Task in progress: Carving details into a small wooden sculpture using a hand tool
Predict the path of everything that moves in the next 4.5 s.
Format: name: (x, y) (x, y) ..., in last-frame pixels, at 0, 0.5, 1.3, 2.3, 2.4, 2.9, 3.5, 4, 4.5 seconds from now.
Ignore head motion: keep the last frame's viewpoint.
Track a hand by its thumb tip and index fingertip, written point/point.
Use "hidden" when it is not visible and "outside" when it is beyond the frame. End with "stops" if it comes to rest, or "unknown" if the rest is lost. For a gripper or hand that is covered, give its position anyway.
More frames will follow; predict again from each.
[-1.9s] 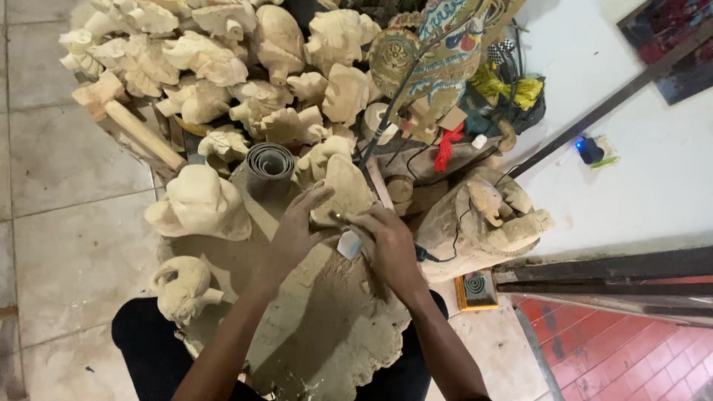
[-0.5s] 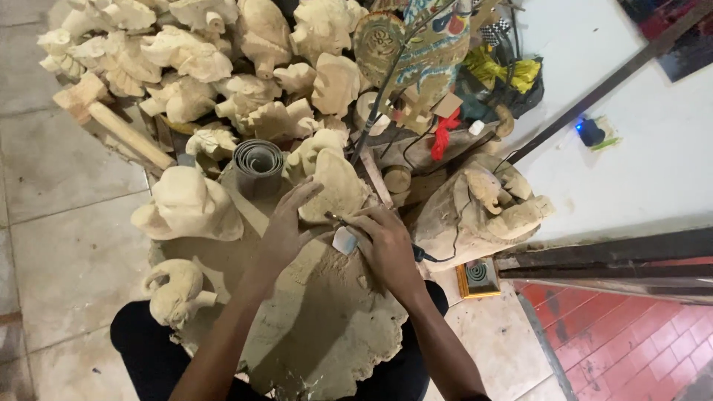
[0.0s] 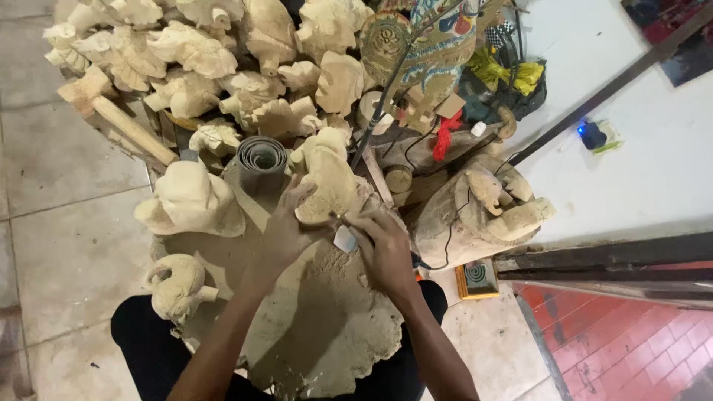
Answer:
small pale wooden sculpture: (328, 187) (328, 187) (303, 220) (310, 220) (309, 218) (308, 221) (303, 222) (296, 225) (296, 227)
corded rotary carving tool: (377, 241) (389, 220) (365, 231) (368, 230) (369, 229) (376, 227) (374, 225) (368, 228) (365, 220)
left hand: (338, 233)/(312, 184) (333, 230)/(316, 186) (327, 232)/(315, 184) (334, 227)/(325, 187) (335, 228)/(324, 189) (328, 236)/(327, 194) (331, 230)/(323, 204) (336, 234)/(320, 207) (331, 234)/(317, 210)
right hand: (350, 230)/(349, 223) (373, 201)/(369, 192) (342, 212)/(339, 203) (348, 212)/(347, 207) (350, 213)/(350, 208) (355, 215)/(349, 207) (348, 217)/(347, 213) (343, 221)/(340, 216) (337, 213)/(337, 209)

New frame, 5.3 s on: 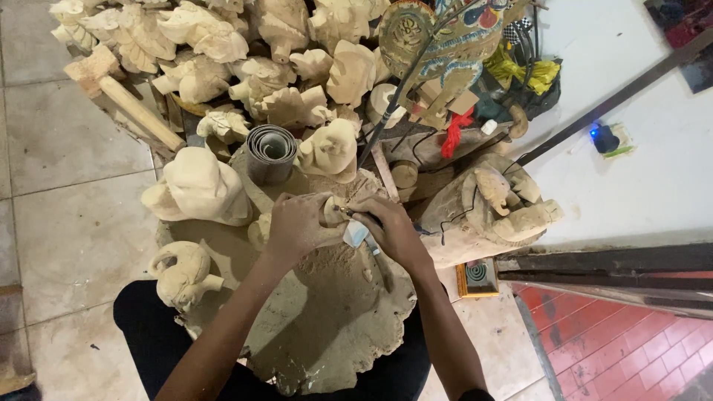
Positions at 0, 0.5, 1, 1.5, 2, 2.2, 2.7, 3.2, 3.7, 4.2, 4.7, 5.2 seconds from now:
corded rotary carving tool: (379, 219) (384, 218) (389, 219) (381, 231) (359, 242) (352, 243) (359, 240) (373, 227) (374, 232) (376, 235) (371, 234) (375, 229)
left hand: (343, 227)/(329, 198) (346, 233)/(332, 209) (346, 236)/(334, 208) (337, 244)/(338, 182) (314, 244)/(323, 182) (325, 246)/(323, 181) (324, 245)/(326, 177) (323, 241)/(329, 182) (326, 246)/(333, 187) (326, 237)/(327, 181) (324, 250)/(317, 185) (331, 250)/(323, 193)
right hand: (354, 211)/(348, 206) (353, 210)/(350, 208) (357, 213)/(358, 213) (363, 218)/(360, 210) (341, 222)/(340, 218) (331, 229)/(329, 222) (337, 224)/(336, 218) (344, 212)/(343, 207) (342, 221)/(343, 218) (343, 227)/(348, 225) (336, 226)/(342, 228) (338, 222)/(345, 226)

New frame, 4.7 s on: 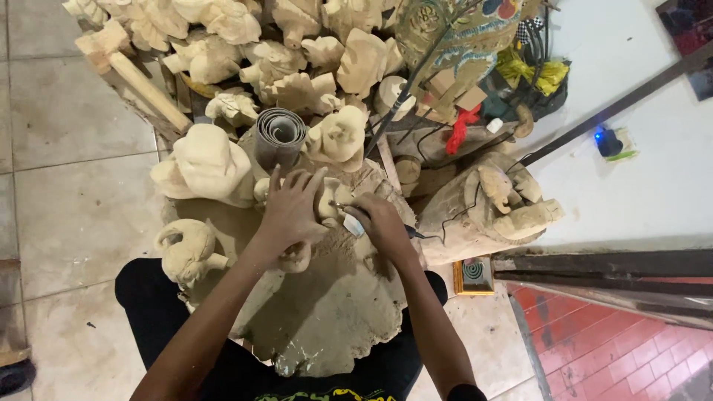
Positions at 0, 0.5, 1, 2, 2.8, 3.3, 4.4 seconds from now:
small pale wooden sculpture: (317, 206) (317, 207) (318, 207) (318, 206) (320, 205) (321, 201) (318, 227)
left hand: (328, 235)/(324, 170) (334, 235)/(329, 179) (337, 234)/(331, 181) (333, 235)/(331, 181) (331, 235)/(329, 183) (335, 224)/(327, 169) (343, 214)/(348, 189)
right hand: (342, 211)/(348, 213) (344, 206)/(350, 211) (344, 206)/(349, 213) (341, 220)/(346, 219) (348, 227)/(350, 225) (352, 224)/(354, 216) (358, 200)/(355, 197)

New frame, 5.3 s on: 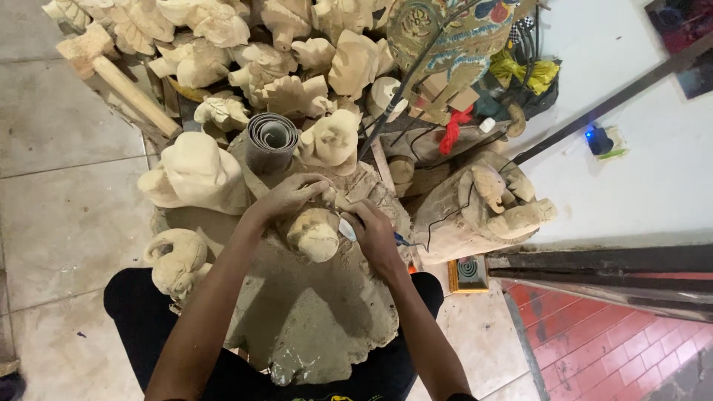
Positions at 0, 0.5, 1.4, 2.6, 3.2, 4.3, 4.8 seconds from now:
small pale wooden sculpture: (314, 228) (315, 229) (315, 229) (314, 212) (314, 204) stops
corded rotary carving tool: (370, 225) (370, 225) (374, 224) (365, 217) (372, 231) (365, 241) (367, 240)
left hand: (328, 183)/(335, 187) (330, 185)/(334, 188) (328, 184)/(334, 191) (333, 232)/(319, 192) (330, 212)/(323, 179) (327, 206)/(321, 179) (325, 208)/(320, 180)
right hand: (339, 212)/(342, 210) (337, 211)/(342, 208) (338, 208)/(341, 207) (347, 199)/(341, 181) (343, 223)/(348, 218) (345, 223)/(349, 226) (342, 222)/(344, 225)

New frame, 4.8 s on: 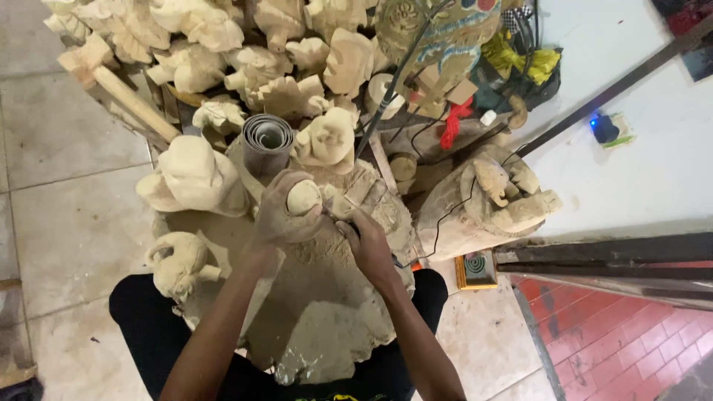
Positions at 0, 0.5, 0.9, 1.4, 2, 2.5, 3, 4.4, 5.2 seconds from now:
small pale wooden sculpture: (309, 203) (309, 203) (307, 202) (301, 198) (308, 196) (306, 197) (302, 199) (294, 202) (296, 203)
corded rotary carving tool: (363, 237) (360, 235) (363, 232) (359, 222) (361, 225) (362, 227) (363, 230) stops
left hand: (319, 205)/(312, 178) (319, 208)/(310, 179) (321, 203)/(311, 177) (309, 198)/(299, 175) (317, 197)/(309, 174) (318, 200)/(307, 174) (313, 204)/(302, 176) (301, 207)/(293, 177) (302, 205)/(296, 178)
right hand: (338, 219)/(340, 223) (341, 220)/(344, 219) (345, 220)/(347, 216) (342, 208)/(340, 205) (343, 213)/(342, 209) (346, 215)/(345, 212) (340, 217)/(342, 211) (338, 219)/(340, 219) (335, 218)/(341, 218)

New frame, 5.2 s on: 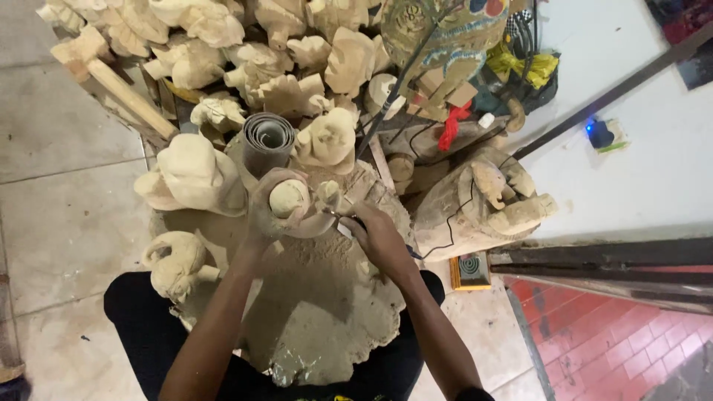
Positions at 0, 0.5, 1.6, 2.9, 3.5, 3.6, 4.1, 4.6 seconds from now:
small pale wooden sculpture: (299, 204) (302, 205) (303, 203) (306, 205) (322, 200) stops
left hand: (306, 207)/(299, 179) (309, 208)/(302, 181) (307, 209)/(303, 180) (315, 209)/(309, 180) (338, 212)/(328, 174) (334, 228)/(318, 165) (326, 231)/(309, 186) (335, 224)/(311, 190)
right hand: (338, 220)/(344, 219) (343, 218)/(347, 218) (340, 220)/(344, 220) (338, 227)/(343, 226) (358, 220)/(357, 211) (360, 221)/(361, 212) (350, 223)/(352, 220) (353, 219)/(354, 217)

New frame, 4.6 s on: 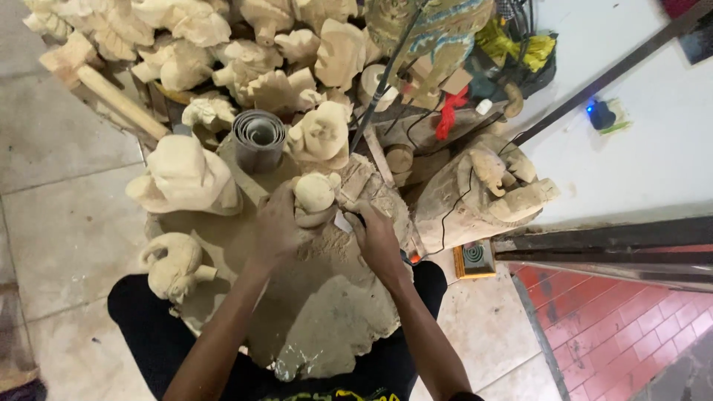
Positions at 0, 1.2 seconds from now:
right hand: (346, 214)/(347, 211) (326, 223)/(331, 219)

